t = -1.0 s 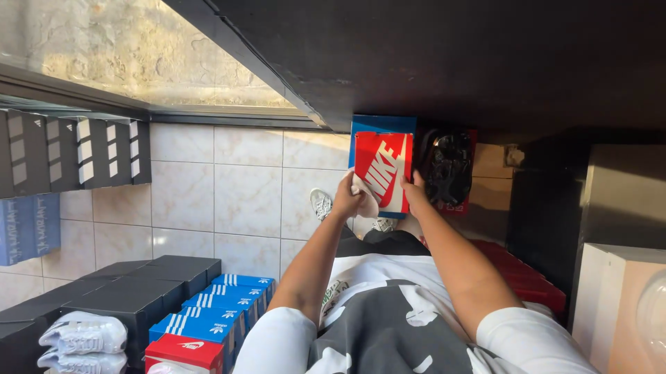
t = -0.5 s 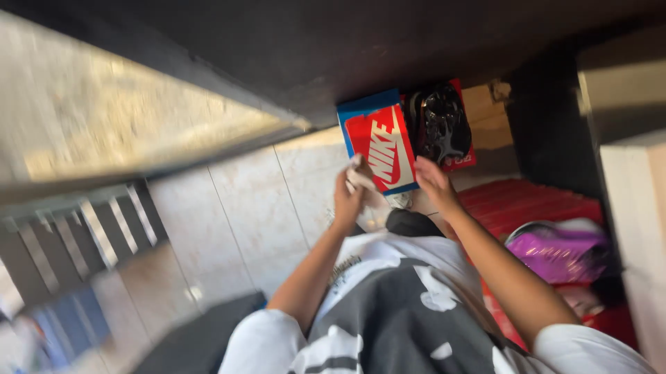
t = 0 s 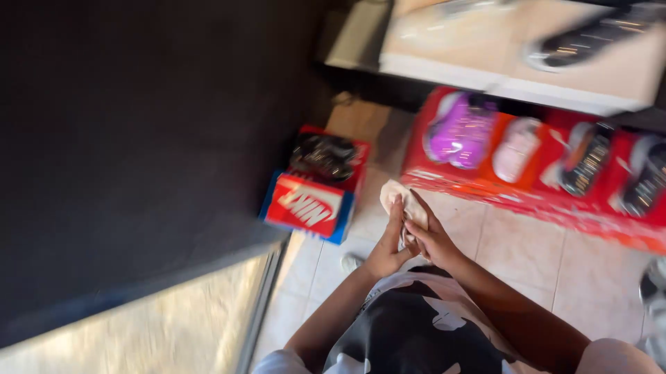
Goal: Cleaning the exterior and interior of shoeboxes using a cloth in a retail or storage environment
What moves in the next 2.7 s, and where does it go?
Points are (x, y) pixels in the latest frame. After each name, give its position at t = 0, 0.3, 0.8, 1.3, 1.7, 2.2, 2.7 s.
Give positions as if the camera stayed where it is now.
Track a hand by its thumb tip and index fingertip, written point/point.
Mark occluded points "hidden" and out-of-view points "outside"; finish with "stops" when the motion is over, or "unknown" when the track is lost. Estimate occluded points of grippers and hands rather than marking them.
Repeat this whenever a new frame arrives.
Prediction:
beige cleaning cloth: (404, 206) outside hidden (647, 88) outside outside outside
left hand: (414, 246)/(400, 197) outside unknown
right hand: (408, 224)/(415, 193) outside unknown

